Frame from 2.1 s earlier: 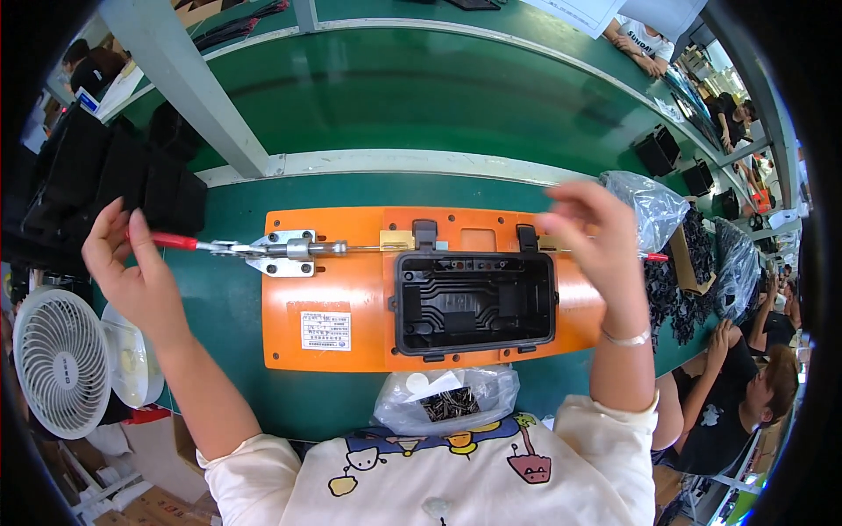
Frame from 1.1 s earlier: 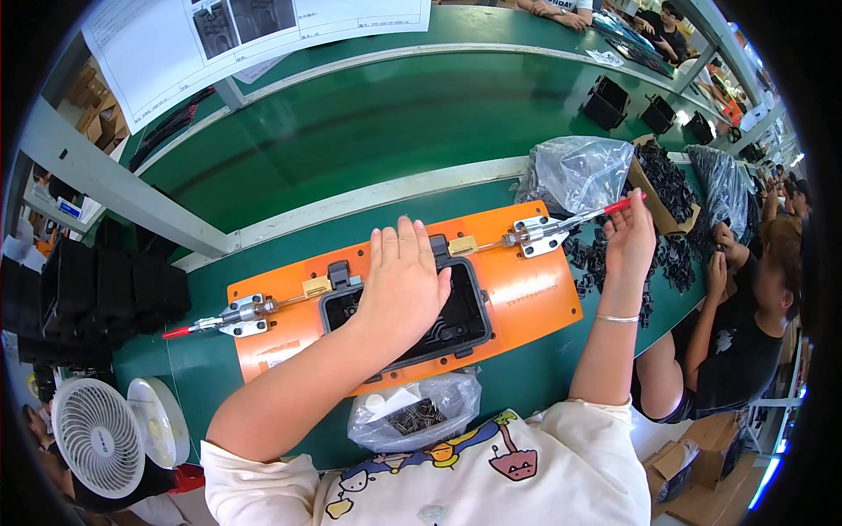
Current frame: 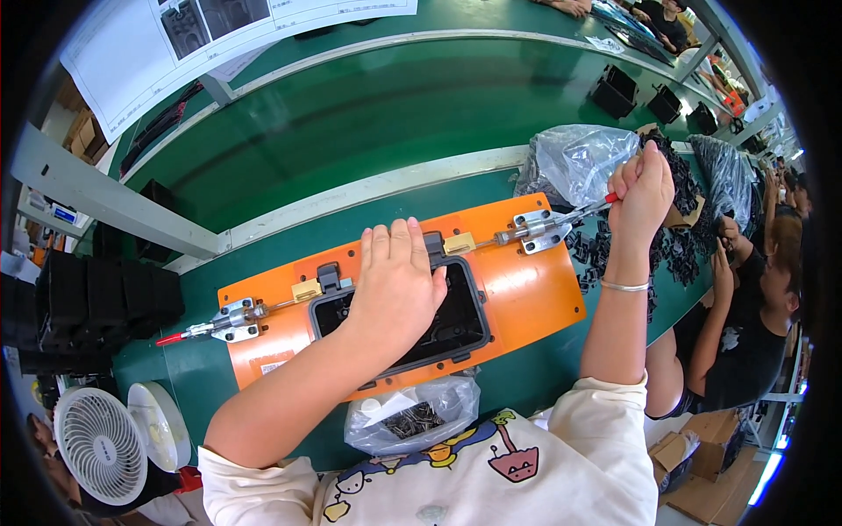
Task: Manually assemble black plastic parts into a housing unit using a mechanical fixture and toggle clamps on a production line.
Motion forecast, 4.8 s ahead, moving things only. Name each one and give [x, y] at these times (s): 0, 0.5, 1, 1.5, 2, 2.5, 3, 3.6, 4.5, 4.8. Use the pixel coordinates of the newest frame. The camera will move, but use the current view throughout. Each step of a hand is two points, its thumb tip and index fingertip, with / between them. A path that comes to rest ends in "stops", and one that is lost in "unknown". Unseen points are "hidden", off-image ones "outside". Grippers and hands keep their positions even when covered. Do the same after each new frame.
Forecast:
left hand: [434, 271]/[410, 223] [439, 269]/[419, 214] [442, 275]/[428, 225] [437, 277]/[431, 250] [434, 277]/[430, 261] [431, 272]/[433, 260] [433, 276]/[435, 258] [438, 283]/[432, 240] [425, 261]/[421, 237] [421, 258]/[413, 241]
right hand: [651, 143]/[641, 169] [658, 155]/[646, 179] [656, 148]/[642, 176] [651, 147]/[638, 176] [648, 148]/[632, 167] [651, 145]/[637, 169] [653, 152]/[641, 174] [664, 156]/[651, 182] stops

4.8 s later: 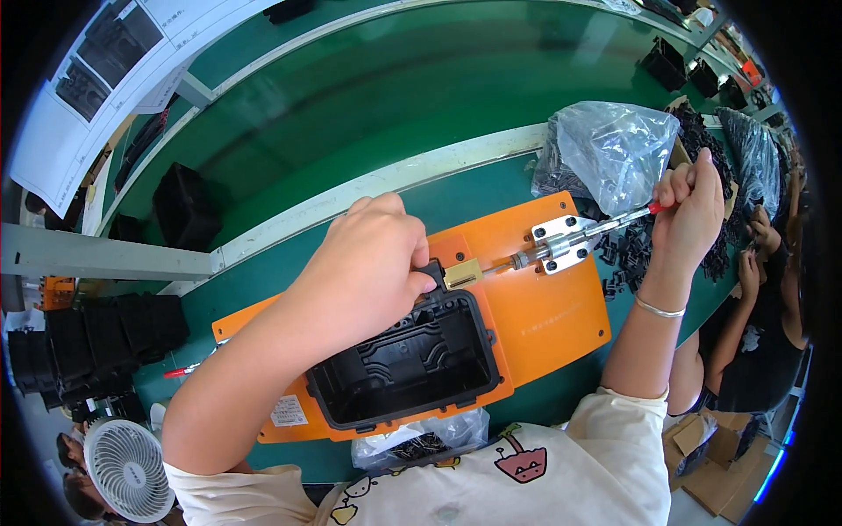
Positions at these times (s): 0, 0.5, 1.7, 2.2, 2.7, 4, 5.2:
black plastic housing: [403, 358] [403, 358] [403, 358] [403, 358] [403, 358] [367, 327] [412, 71]
black plastic housing: [185, 206] [185, 206] [185, 206] [185, 206] [185, 206] [185, 206] [226, 181]
red-handled toggle clamp lever: [664, 204] [663, 203] [614, 228] [547, 252] [672, 203] [660, 220] [660, 220]
small black latch clip: [432, 275] [431, 275] hidden hidden [439, 268] [364, 251] hidden
left hand: [420, 281]/[410, 262] [426, 283]/[414, 267] [426, 277]/[429, 267] [430, 276]/[431, 267] [435, 272]/[419, 252] [245, 360]/[219, 361] [277, 204]/[237, 175]
right hand: [705, 153]/[692, 183] [706, 153]/[692, 180] [617, 165]/[621, 212] [518, 213]/[545, 243] [710, 155]/[692, 171] [470, 402]/[527, 394] outside

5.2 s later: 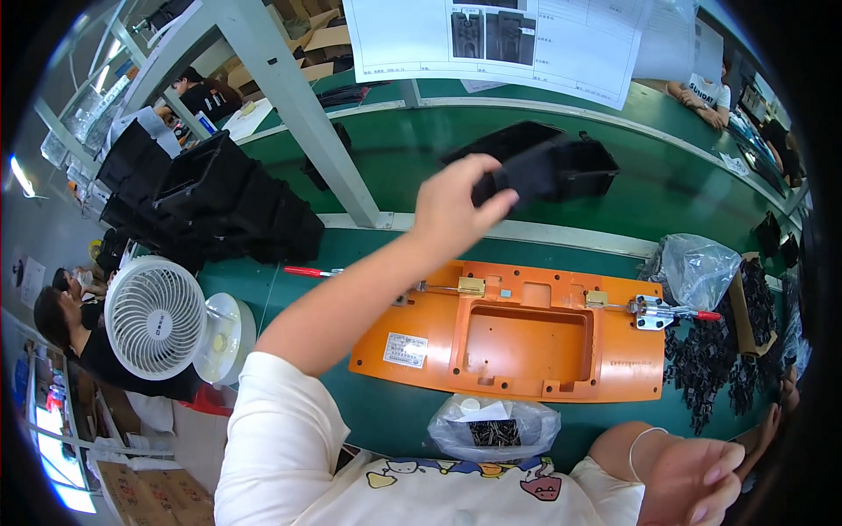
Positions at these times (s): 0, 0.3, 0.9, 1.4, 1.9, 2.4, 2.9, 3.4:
black plastic housing: [510, 163] [560, 298] [531, 338] [517, 341] [517, 343] [528, 344] stops
small black latch clip: hidden hidden hidden hidden hidden [724, 368] [571, 397] [552, 381]
left hand: [511, 200]/[495, 167] [506, 365]/[523, 338] [470, 371]/[462, 326] [470, 399]/[458, 359] [471, 403]/[459, 365] [477, 381]/[476, 358] [560, 418]/[578, 380] [550, 391]/[559, 380]
right hand: outside outside/[647, 522] [598, 435]/[622, 407] [689, 369]/[719, 379] [690, 368]/[696, 359] [721, 365]/[722, 357] [562, 414]/[568, 396] [673, 352]/[680, 344]

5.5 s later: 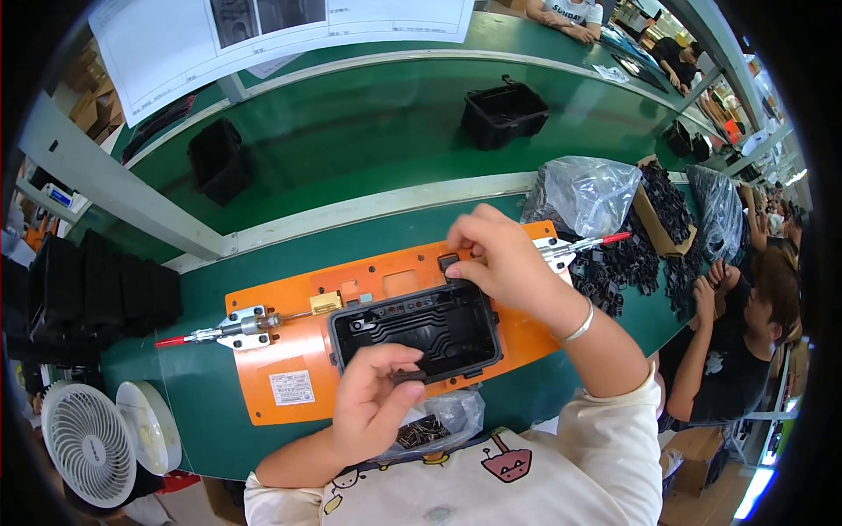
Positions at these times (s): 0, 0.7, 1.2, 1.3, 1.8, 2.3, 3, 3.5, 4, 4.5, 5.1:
red-handled toggle clamp lever: [170, 343] [170, 343] [170, 343] [170, 343] [170, 343] [170, 343] [170, 343] [170, 343] [170, 343] [154, 333] [175, 321]
small black latch clip: [409, 375] [353, 289] stops
left hand: [417, 386]/[408, 358] [357, 277]/[347, 275] [353, 285]/[350, 274] [353, 282]/[354, 262] [360, 321]/[363, 289] [391, 441]/[398, 431] [311, 313]/[313, 304] [313, 332]/[320, 298] [153, 350]/[158, 341] [101, 310]/[107, 303] [190, 280]/[181, 282]
right hand: [453, 273]/[454, 253] [447, 325]/[464, 263] [448, 324]/[463, 263] [447, 324]/[462, 262] [445, 396]/[448, 371] [425, 431]/[425, 424] [487, 275]/[482, 261] [418, 320]/[399, 278] [388, 329]/[363, 294] [391, 327]/[364, 291] [388, 321]/[369, 296]

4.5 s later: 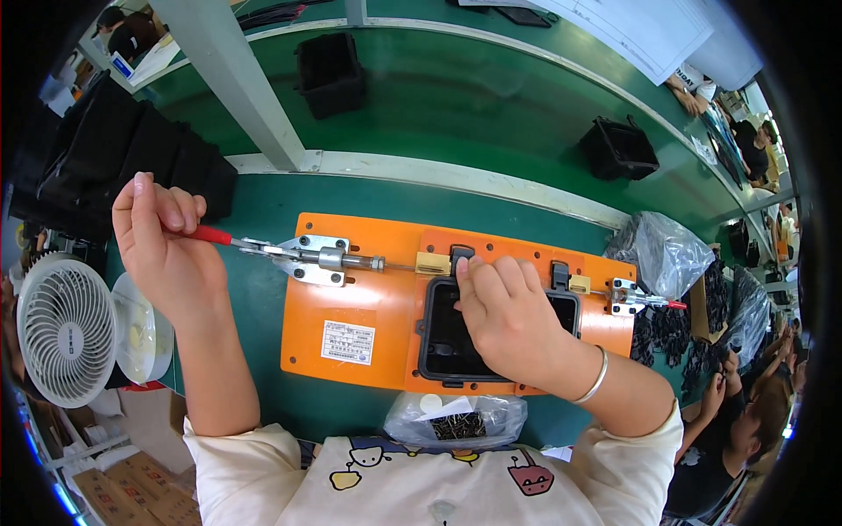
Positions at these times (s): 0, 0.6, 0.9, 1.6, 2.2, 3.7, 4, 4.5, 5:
black plastic housing: [497, 333] [497, 333] [497, 333] [497, 333] [497, 333] [497, 333] [497, 333] [506, 330] [514, 397]
red-handled toggle clamp lever: [676, 305] [676, 305] [676, 305] [674, 304] [668, 303] [660, 290] [683, 310] stops
red-handled toggle clamp lever: [204, 233] [252, 230] [354, 249] [202, 234] [198, 235] [198, 235] [195, 240] [211, 246] [211, 246]
small black latch clip: [462, 256] [462, 256] [462, 256] [462, 256] [462, 256] [462, 256] [462, 256] [456, 248] [432, 324]
small black latch clip: [559, 274] [559, 274] [559, 274] [559, 274] [559, 274] [559, 274] [559, 274] [564, 276] [564, 315]
left hand: [137, 183]/[149, 176] [295, 181]/[281, 179] [399, 218]/[390, 225] [199, 195]/[192, 176] [535, 300]/[532, 283] [525, 297]/[528, 273] [201, 188]/[202, 181] [436, 326]/[396, 327] [416, 422]/[370, 437]
right hand: [471, 311]/[465, 266] [474, 305]/[466, 273] [475, 302]/[467, 270] [662, 296]/[675, 287] [686, 299]/[683, 294] [656, 268]/[652, 280] [710, 318]/[707, 318] [573, 328]/[595, 335] [592, 375]/[613, 390]

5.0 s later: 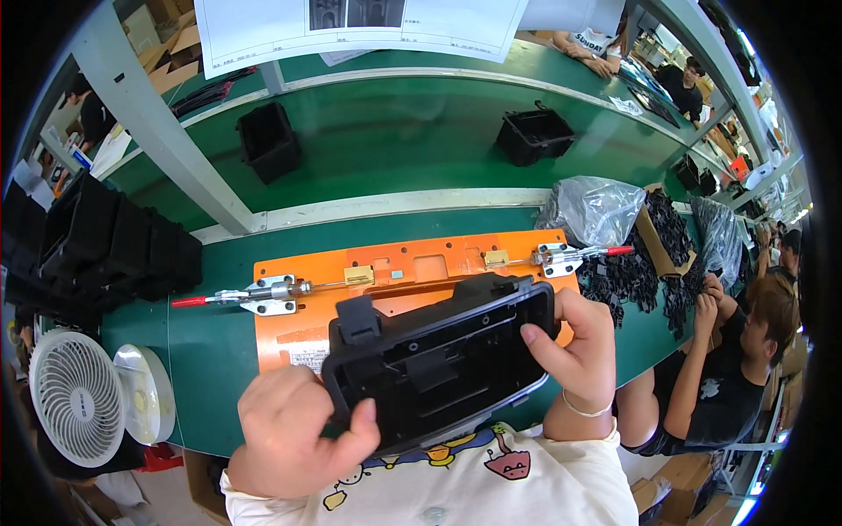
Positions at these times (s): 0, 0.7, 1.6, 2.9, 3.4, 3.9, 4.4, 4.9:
black plastic housing: [441, 362] [417, 211] [431, 100] stops
black plastic housing: [270, 141] [270, 141] [395, 213] [426, 320] [437, 318] stops
small black latch clip: [357, 318] [358, 150] hidden hidden hidden hidden hidden hidden
small black latch clip: hidden hidden hidden [597, 278] [487, 358] [407, 357] [342, 354] [349, 353]
left hand: [363, 402]/[324, 418] [346, 196]/[348, 210] [362, 306]/[324, 291] [377, 373]/[371, 358] [488, 380]/[490, 345] [416, 367]/[399, 354] [342, 356]/[333, 331] [339, 359]/[332, 345]
right hand: [524, 329]/[553, 337] [550, 308]/[564, 267] [501, 296]/[507, 252] [596, 282]/[603, 277] [495, 363]/[507, 351] [596, 293]/[612, 290] [603, 303]/[611, 300] [601, 291]/[610, 289]

